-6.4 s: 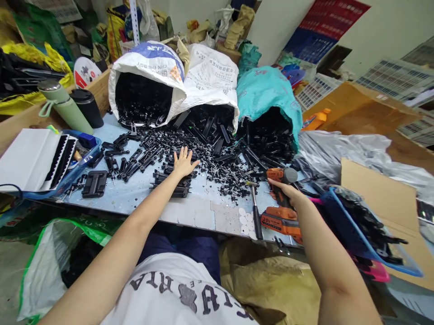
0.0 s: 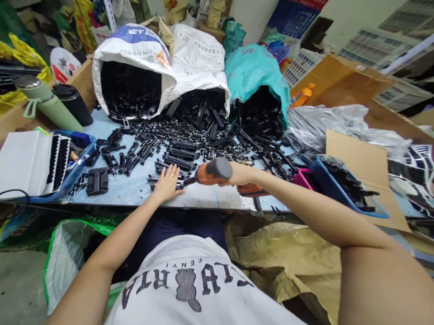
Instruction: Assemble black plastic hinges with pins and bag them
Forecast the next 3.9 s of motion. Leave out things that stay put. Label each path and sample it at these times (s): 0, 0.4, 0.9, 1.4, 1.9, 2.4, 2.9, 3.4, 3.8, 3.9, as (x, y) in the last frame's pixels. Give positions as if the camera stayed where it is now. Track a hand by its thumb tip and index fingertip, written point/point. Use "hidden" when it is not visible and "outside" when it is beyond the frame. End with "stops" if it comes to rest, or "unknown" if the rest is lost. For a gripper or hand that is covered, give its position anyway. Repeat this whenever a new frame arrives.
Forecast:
orange cordless drill: (231, 176) (281, 176) (275, 172) stops
bunch of assembled black hinges: (176, 165) (176, 165) (176, 165) (176, 165) (176, 167) (174, 175) (134, 213) (91, 276) stops
left hand: (185, 190)/(179, 168) (172, 182)/(168, 174) (158, 186)/(152, 184) (157, 182)/(155, 180) (167, 188)/(163, 186) (170, 175)/(169, 176) unknown
right hand: (222, 186)/(216, 179) (267, 163)/(271, 161) (269, 155)/(287, 156) (270, 167)/(284, 168) (189, 148)/(184, 144) (176, 163)/(176, 156) (150, 208)/(145, 185) (110, 249)/(112, 227) (158, 225)/(156, 217) (163, 223)/(160, 215)

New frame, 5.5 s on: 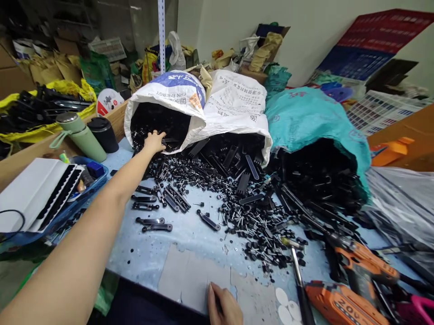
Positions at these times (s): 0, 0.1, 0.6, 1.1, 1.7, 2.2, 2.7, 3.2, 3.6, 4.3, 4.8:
short black hinge link: hidden hidden (154, 197) (187, 273) (180, 258) (188, 265) (194, 276) (178, 265) (170, 258) (167, 263) (179, 285)
black plastic hinge body: hidden hidden hidden (246, 179) (219, 271) (207, 286) (204, 293) (203, 284) (194, 270) (194, 273) (196, 269)
long black hinge arm: hidden hidden hidden hidden hidden hidden hidden (286, 207) (276, 226) (211, 284) (219, 278)
left hand: (164, 148)/(165, 136) (156, 154)/(156, 144) (156, 200)/(158, 194) (175, 272)/(190, 269) (179, 264)/(183, 250) (191, 269)/(195, 250) (193, 277)/(201, 258) (194, 273)/(207, 270) (195, 276)/(200, 262) (206, 304)/(203, 269) (215, 256)/(213, 238)

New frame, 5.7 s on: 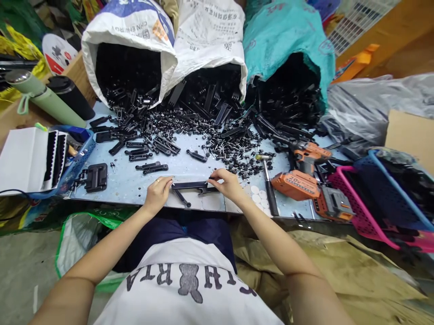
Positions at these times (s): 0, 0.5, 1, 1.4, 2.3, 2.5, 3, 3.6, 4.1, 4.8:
black plastic hinge body: (189, 185) (189, 185) (190, 185) (194, 187) (207, 211) (197, 183) (189, 159) stops
short black hinge link: hidden hidden hidden hidden hidden hidden (135, 147) (174, 170) (185, 171) (181, 182)
left hand: (171, 182)/(173, 179) (170, 184)/(172, 181) (173, 186)/(175, 183) (190, 196)/(192, 185) (205, 199)/(211, 186) (202, 191)/(202, 178) (144, 151)/(145, 145) (176, 172)/(174, 165) (186, 175)/(187, 163) (184, 183)/(180, 168)
right hand: (208, 181)/(211, 179) (208, 191)/(204, 181) (210, 197)/(205, 184) (208, 197)/(205, 184) (205, 182)/(198, 169) (213, 129)/(216, 125) unknown

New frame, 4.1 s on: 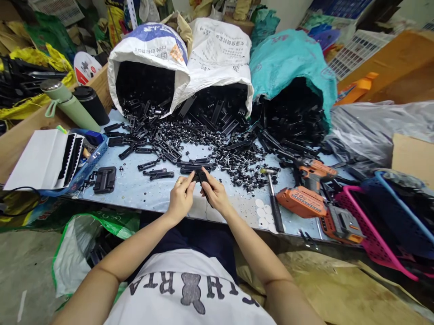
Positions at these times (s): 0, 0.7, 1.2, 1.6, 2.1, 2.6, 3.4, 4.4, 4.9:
short black hinge link: (191, 179) (186, 190) (179, 190) (173, 190) (172, 192) (170, 193) (188, 200) stops
black plastic hinge body: (203, 182) (200, 191) (197, 191) (193, 192) (195, 197) (194, 198) (196, 193) stops
long black hinge arm: hidden hidden hidden (221, 194) (209, 204) (208, 203) (225, 205) (218, 203) (218, 203)
left hand: (193, 183)/(194, 172) (190, 191)/(186, 176) (193, 192)/(199, 187) (202, 197)/(204, 191) (208, 211)/(204, 193) (205, 209)/(201, 194) (191, 153)/(192, 152) (179, 184)/(182, 181) (180, 186)/(183, 183)
right hand: (202, 185)/(200, 169) (209, 168)/(208, 159) unknown

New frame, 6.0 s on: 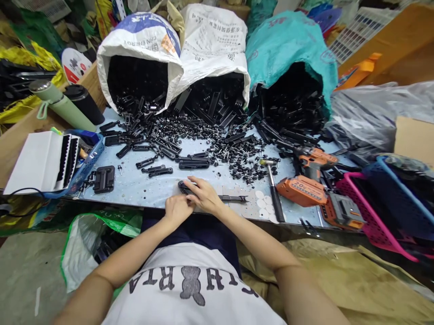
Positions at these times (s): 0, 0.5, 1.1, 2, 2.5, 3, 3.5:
black plastic hinge body: (190, 189) (191, 190) (190, 190) (198, 194) (202, 197) (224, 249) (194, 169)
long black hinge arm: (229, 199) (229, 202) (228, 200) (214, 200) (214, 203) hidden hidden
left hand: (190, 198)/(185, 202) (190, 196)/(186, 201) (186, 198)/(183, 202) (199, 185)/(190, 189) (200, 187)/(191, 191) (208, 256)/(225, 231) (196, 174)/(200, 165)
right hand: (191, 198)/(187, 184) (183, 189)/(177, 180) (185, 198)/(181, 185) (209, 203)/(222, 200) (209, 207)/(218, 196) (207, 220)/(195, 210) (210, 124)/(214, 120)

